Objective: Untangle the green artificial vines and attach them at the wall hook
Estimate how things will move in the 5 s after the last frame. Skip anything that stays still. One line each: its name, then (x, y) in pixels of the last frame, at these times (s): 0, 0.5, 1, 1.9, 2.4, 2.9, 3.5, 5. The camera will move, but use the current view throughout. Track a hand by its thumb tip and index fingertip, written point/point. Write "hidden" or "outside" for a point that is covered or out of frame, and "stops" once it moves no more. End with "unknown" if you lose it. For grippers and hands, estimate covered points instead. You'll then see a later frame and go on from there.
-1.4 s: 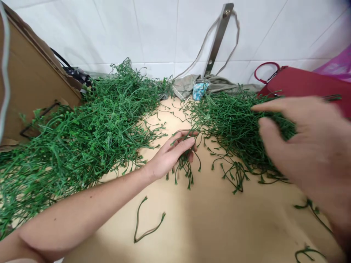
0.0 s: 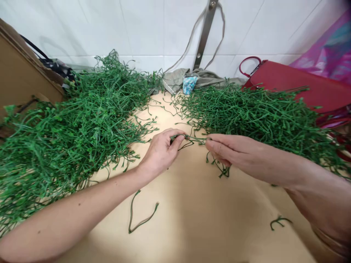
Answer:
green artificial vine bunch: (186, 139) (182, 139) (178, 139) (176, 130) (183, 137) (176, 142) (183, 144) (182, 149)
thin green sprig: (220, 167) (220, 167) (219, 160) (216, 148) (221, 147) hidden hidden hidden

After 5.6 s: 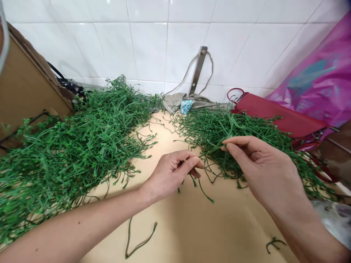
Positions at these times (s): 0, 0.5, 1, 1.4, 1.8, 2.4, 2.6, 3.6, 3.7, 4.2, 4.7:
green artificial vine bunch: (193, 172) (182, 170) (184, 166) (186, 174) (184, 189) (190, 195) (188, 189) (178, 167) (179, 168) (187, 172) (190, 179)
left hand: (199, 157)/(201, 169) (187, 152)/(186, 163) (187, 149)/(188, 156) (198, 168)/(197, 157) (188, 155)/(190, 162) (188, 153)/(187, 161) (183, 149)/(183, 155) (169, 139)/(172, 137) (171, 139)/(174, 138) (196, 169)/(191, 162) (202, 180)/(195, 178)
right hand: (228, 146)/(224, 146) (297, 134)/(283, 131) (250, 139)/(242, 146) (196, 171)/(198, 184) (188, 172)/(188, 185) (188, 176)/(196, 192) (186, 171)/(190, 185) unknown

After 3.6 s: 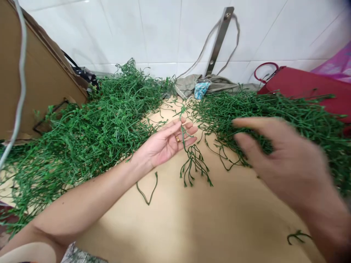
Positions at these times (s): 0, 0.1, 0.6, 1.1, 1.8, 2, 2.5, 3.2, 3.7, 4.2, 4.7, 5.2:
green artificial vine bunch: (190, 152) (191, 153) (200, 157) (202, 164) (201, 161) (201, 160) (199, 148) (199, 145) (175, 136) (198, 149) stops
small green sprig: hidden hidden hidden hidden hidden hidden hidden (220, 148) (181, 209) hidden hidden hidden
left hand: (181, 123)/(184, 121) (183, 123)/(186, 121) (210, 154)/(204, 148) (217, 166)/(208, 163) (210, 150)/(203, 156) (210, 150)/(202, 157) (203, 145)/(200, 143) (201, 137)/(196, 140) (185, 128)/(177, 133) (201, 139)/(193, 138) (206, 147)/(196, 147) (204, 143)/(193, 147)

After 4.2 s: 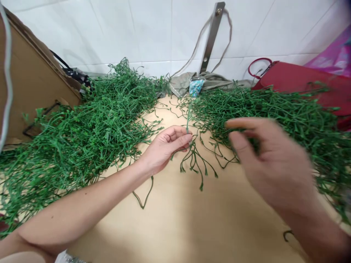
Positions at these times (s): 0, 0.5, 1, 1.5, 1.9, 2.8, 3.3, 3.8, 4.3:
green artificial vine bunch: (192, 148) (194, 151) (193, 149) (184, 140) (180, 140) (181, 149) (183, 152) (183, 153) (191, 140)
branched green sprig: hidden hidden hidden (217, 151) (220, 152) (205, 158) (215, 154) (198, 171) hidden
left hand: (194, 137)/(187, 137) (199, 145)/(190, 146) (197, 141)/(186, 146) (189, 128)/(179, 135) (187, 130)/(183, 136) (200, 147)/(191, 146) (202, 155)/(188, 152) (201, 143)/(196, 148) (189, 133)/(193, 136)
right hand: (217, 134)/(211, 130) (196, 151)/(194, 153) (201, 152)/(198, 155) (208, 142)/(208, 142) (205, 143)/(205, 144) (201, 146)/(200, 142) (213, 141)/(206, 140) (190, 146)/(185, 143) (241, 153)/(235, 140)

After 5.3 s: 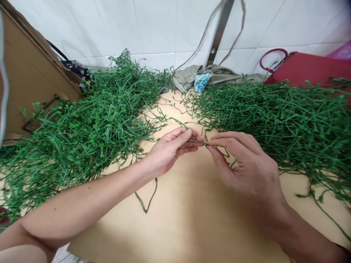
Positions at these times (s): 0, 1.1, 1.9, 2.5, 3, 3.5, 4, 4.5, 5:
green artificial vine bunch: (195, 137) (184, 119) hidden hidden hidden hidden hidden hidden hidden
green artificial vine bunch: hidden hidden hidden hidden hidden (168, 78) (171, 7) outside outside
right hand: (211, 147)/(206, 147) (196, 177)/(193, 192) (222, 159)/(208, 155) (216, 229)/(213, 234) (226, 158)/(210, 155) (208, 156)/(197, 148) (206, 155)/(196, 151) outside outside

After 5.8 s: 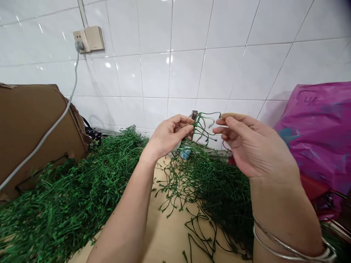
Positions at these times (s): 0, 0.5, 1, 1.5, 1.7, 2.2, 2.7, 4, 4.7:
green artificial vine bunch: (202, 127) (200, 137) (202, 140) (209, 139) (203, 141) (205, 144) (216, 139) (206, 143) (213, 138)
left hand: (193, 127)/(195, 125) (197, 130)/(198, 133) (203, 136)/(197, 142) (210, 134)/(203, 140) (208, 133)/(199, 141) (207, 139)/(201, 145) (215, 131)/(204, 140) (206, 138)/(202, 144) (214, 136)/(208, 142)
right hand: (224, 117)/(223, 119) (206, 130)/(202, 129) (220, 131)/(213, 130) (221, 126)/(214, 132) (205, 133)/(202, 137) (212, 135)/(208, 139) (244, 141)/(236, 140) (210, 137)/(210, 138) (215, 133)/(213, 140)

